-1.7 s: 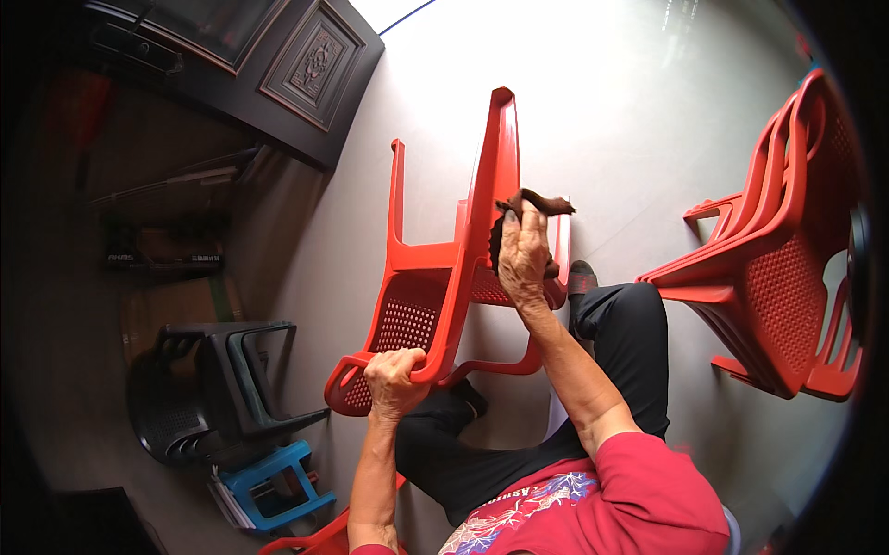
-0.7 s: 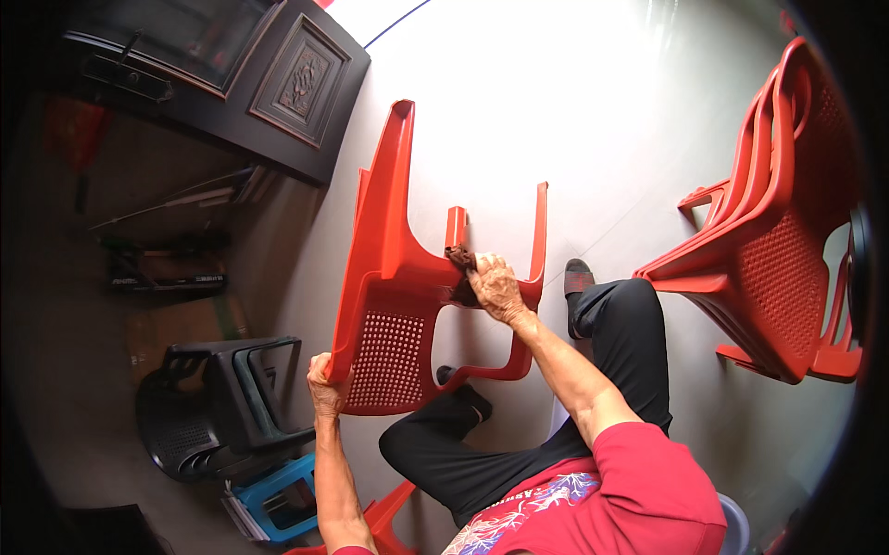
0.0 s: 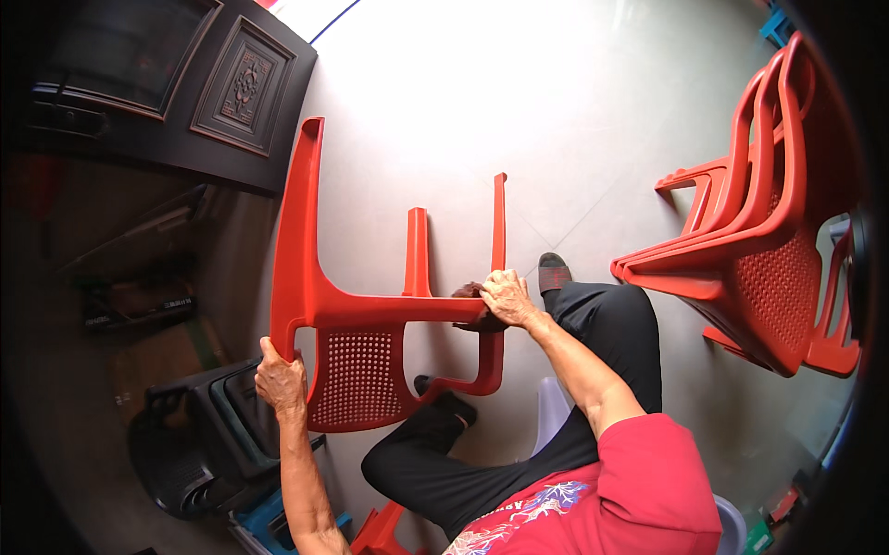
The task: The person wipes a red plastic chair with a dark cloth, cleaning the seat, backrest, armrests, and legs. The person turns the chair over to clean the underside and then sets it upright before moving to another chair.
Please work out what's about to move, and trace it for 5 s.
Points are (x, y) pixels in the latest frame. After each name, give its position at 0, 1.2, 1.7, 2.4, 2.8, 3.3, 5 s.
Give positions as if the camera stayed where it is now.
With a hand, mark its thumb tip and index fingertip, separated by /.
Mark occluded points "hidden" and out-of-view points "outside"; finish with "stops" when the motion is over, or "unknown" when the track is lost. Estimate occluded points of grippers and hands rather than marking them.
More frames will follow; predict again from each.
red plastic armchair: (389, 311) (387, 312) (364, 312) (380, 328) (395, 324) (436, 329) (357, 317)
dark brown cloth: (476, 305) (506, 295) (462, 292) (421, 280) (472, 309) hidden (432, 412)
left hand: (298, 350)/(274, 346) (292, 344)/(270, 348) (313, 344)/(293, 333) (459, 363)/(440, 345) (506, 369)/(466, 348) (405, 450)/(425, 432) (353, 407)/(350, 404)
right hand: (477, 297)/(476, 289) (502, 297)/(494, 300) (448, 303)/(466, 280) (428, 266)/(432, 253) (467, 285)/(474, 277) (511, 322)/(518, 313) (435, 426)/(436, 418)

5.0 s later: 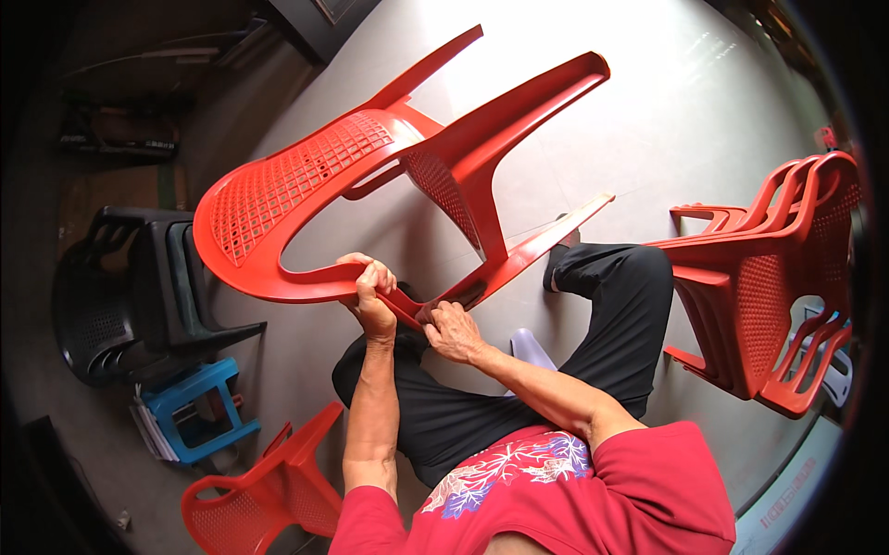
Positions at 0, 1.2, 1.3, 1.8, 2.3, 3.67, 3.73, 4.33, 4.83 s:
red plastic armchair: (424, 166) (432, 144) (432, 145) (431, 141) (422, 145) (415, 153) (420, 154) (430, 140) (423, 180)
dark brown cloth: (428, 314) (478, 133) (520, 98) (523, 80) (506, 230) (394, 269) (414, 271) (494, 262) (529, 213)
left hand: (372, 267)/(367, 263) (404, 284)/(395, 274) (401, 287)/(393, 277) (410, 284)/(399, 274) (413, 271)/(402, 263) (414, 328)/(427, 272) (417, 326)/(431, 280) (287, 308)/(341, 242) (298, 276)/(313, 247)
right hand: (427, 329)/(428, 322) (492, 123)/(507, 120) (534, 98)/(544, 87) (533, 88)/(530, 64) (513, 246)/(504, 232) (419, 311)/(392, 293) (429, 313)/(408, 293) (480, 276)/(497, 266) (531, 200)/(536, 203)

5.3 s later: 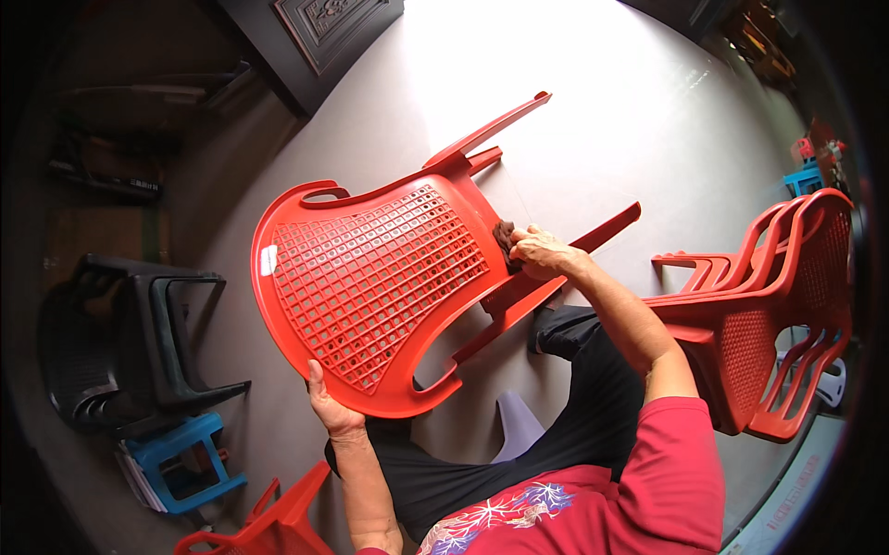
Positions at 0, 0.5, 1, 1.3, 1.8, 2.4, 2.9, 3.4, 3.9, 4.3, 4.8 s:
red plastic armchair: (431, 264) (432, 254) (431, 260) (430, 257) (415, 260) (415, 258) (413, 282) (423, 266) (423, 267) (431, 250) (412, 275)
dark brown cloth: (507, 243) (461, 168) (488, 196) (353, 255) (446, 180) (308, 233) (425, 253) (497, 257) (446, 305) (420, 275) (384, 222)
left hand: (311, 361)/(324, 331) (319, 358)/(322, 330) (320, 350)/(318, 323) (324, 347)/(315, 328) (343, 353)/(327, 332) (344, 349)/(337, 337) (336, 346)/(327, 327) (335, 336)/(332, 317) (335, 337)/(338, 320) (330, 334)/(334, 315) (336, 341)/(338, 323)
right hand: (526, 261)/(513, 261) (465, 191)/(463, 186) (490, 201)/(487, 196) (371, 294)/(359, 271) (459, 187)/(462, 184) (318, 262)/(313, 244) (458, 278)/(452, 241) (478, 293)/(487, 289) (454, 334)/(454, 313) (419, 301)/(418, 273) (399, 230)/(390, 215)

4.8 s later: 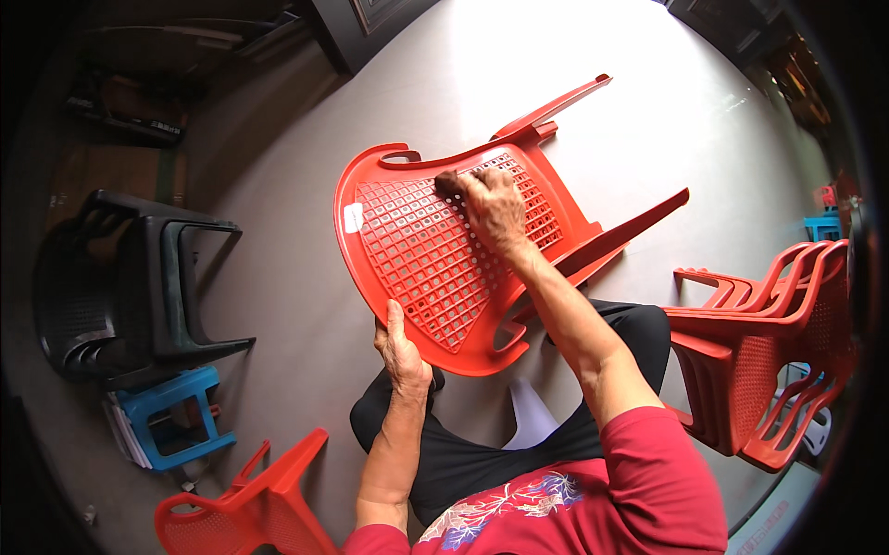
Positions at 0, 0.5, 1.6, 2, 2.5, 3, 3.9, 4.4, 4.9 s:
red plastic armchair: (479, 243) (487, 236) (491, 243) (501, 236) (491, 218) (506, 227) (515, 241) (533, 229) (613, 229)
dark brown cloth: (453, 185) (379, 268) (464, 353) (414, 246) (385, 206) (380, 220) (604, 228) (581, 174) (531, 229)
left hand: (391, 302)/(389, 284) (367, 303)/(388, 279) (364, 307)/(399, 278) (379, 298)/(400, 281) (421, 296)/(416, 292) (417, 295)/(414, 293) (376, 267)/(376, 257) (386, 237)/(391, 218) (432, 381)/(427, 350)
right hand: (468, 195)/(460, 179) (398, 291)/(382, 274) (478, 381)/(458, 366) (426, 246)/(417, 236) (382, 195)/(382, 189) (387, 217)/(382, 206) (606, 230)/(608, 229) (581, 177)/(575, 177) (559, 247)/(557, 232)

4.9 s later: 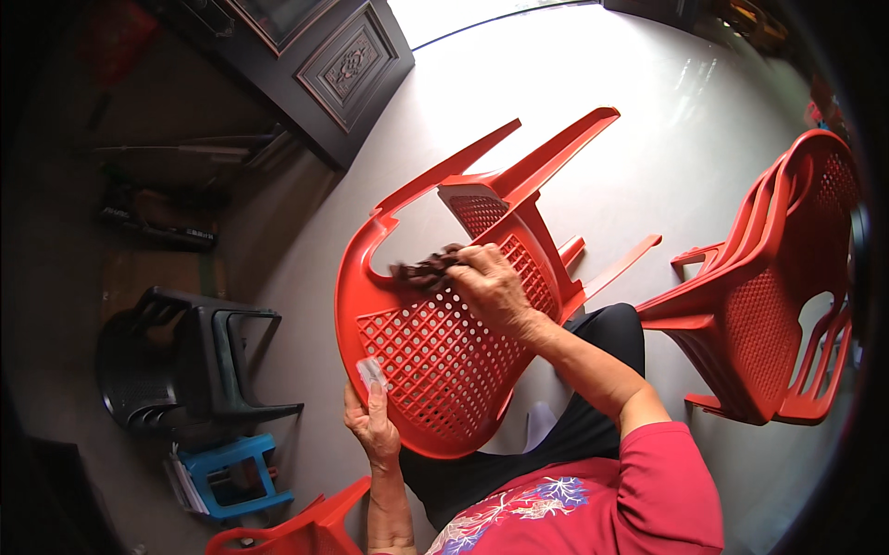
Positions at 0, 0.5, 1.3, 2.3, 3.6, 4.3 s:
red plastic armchair: (500, 250) (503, 279) (510, 311) (555, 263) (535, 269) (529, 264)
dark brown cloth: (431, 271) (454, 307) (408, 313) (568, 190) (524, 211) (429, 270)
left hand: (373, 384)/(369, 364) (412, 425)/(400, 411) (413, 455)/(416, 414) (424, 327)/(424, 299) (449, 349)/(437, 308) (446, 345)/(441, 315)
right hand: (459, 277)/(452, 266) (454, 301)/(453, 299) (414, 359)/(408, 319) (573, 201)/(574, 195) (527, 218)/(526, 207) (424, 270)/(407, 268)

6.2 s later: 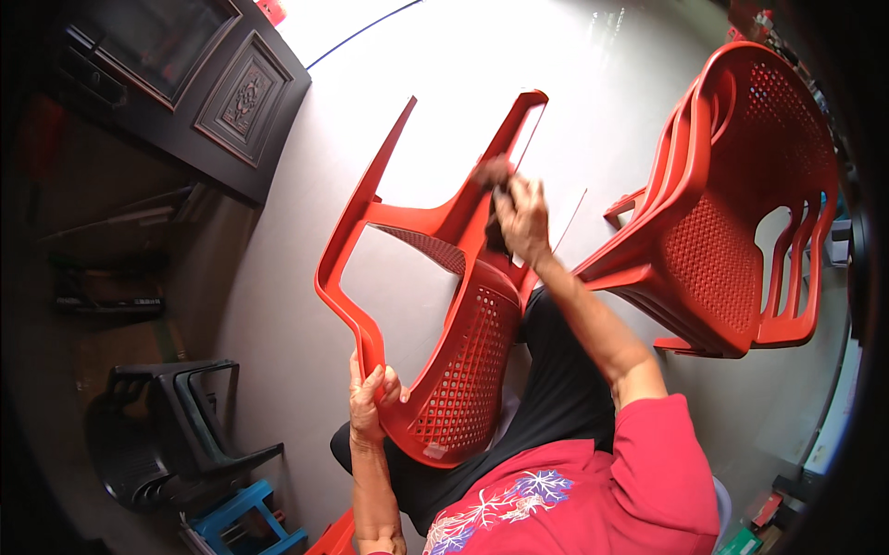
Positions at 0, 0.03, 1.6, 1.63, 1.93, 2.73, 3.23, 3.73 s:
red plastic armchair: (469, 277) (467, 276) (432, 270) (429, 273) (424, 288) (453, 298) (458, 296) (433, 316)
dark brown cloth: (496, 201) (502, 176) (361, 266) (356, 272) (361, 309) (412, 432) (379, 369) (443, 282)
left hand: (378, 368)/(367, 339) (379, 367)/(368, 338) (388, 368)/(382, 330) (384, 367)/(382, 330) (350, 370)/(380, 330) (363, 412)/(412, 382) (375, 422)/(406, 388) (370, 405)/(385, 396)
right hand: (499, 195)/(501, 183) (507, 169)/(512, 160) (346, 240)/(349, 247) (342, 251)/(347, 257) (348, 298)/(360, 297) (425, 449)/(403, 443) (392, 396)/(377, 390) (461, 298)/(454, 278)

